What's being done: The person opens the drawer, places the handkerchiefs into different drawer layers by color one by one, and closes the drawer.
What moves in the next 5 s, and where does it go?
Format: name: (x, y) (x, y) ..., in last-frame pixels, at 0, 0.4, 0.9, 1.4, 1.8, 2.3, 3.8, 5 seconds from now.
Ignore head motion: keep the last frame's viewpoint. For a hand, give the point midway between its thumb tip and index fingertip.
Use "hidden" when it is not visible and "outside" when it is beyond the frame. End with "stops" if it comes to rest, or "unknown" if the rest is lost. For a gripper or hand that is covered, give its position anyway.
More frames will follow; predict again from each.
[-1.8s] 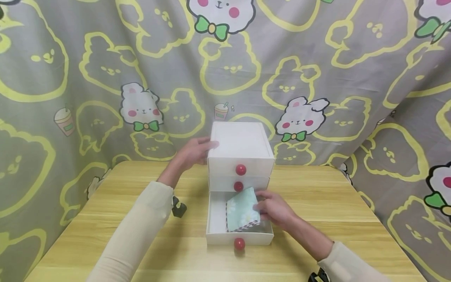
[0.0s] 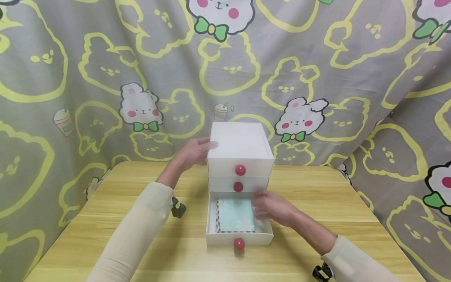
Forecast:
white drawer with red knob: (239, 228) (239, 228) (239, 228) (239, 228) (238, 225) (238, 219) (237, 201) (237, 199)
right hand: (254, 202) (250, 201) (242, 233) (241, 253) (237, 246) (235, 235) (237, 205) (239, 201)

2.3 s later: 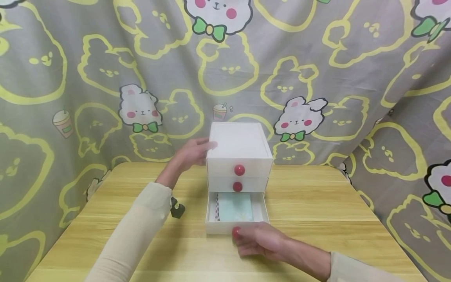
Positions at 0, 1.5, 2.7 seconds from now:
white drawer with red knob: (237, 219) (237, 201) (237, 199)
right hand: (235, 235) (236, 205) (238, 201)

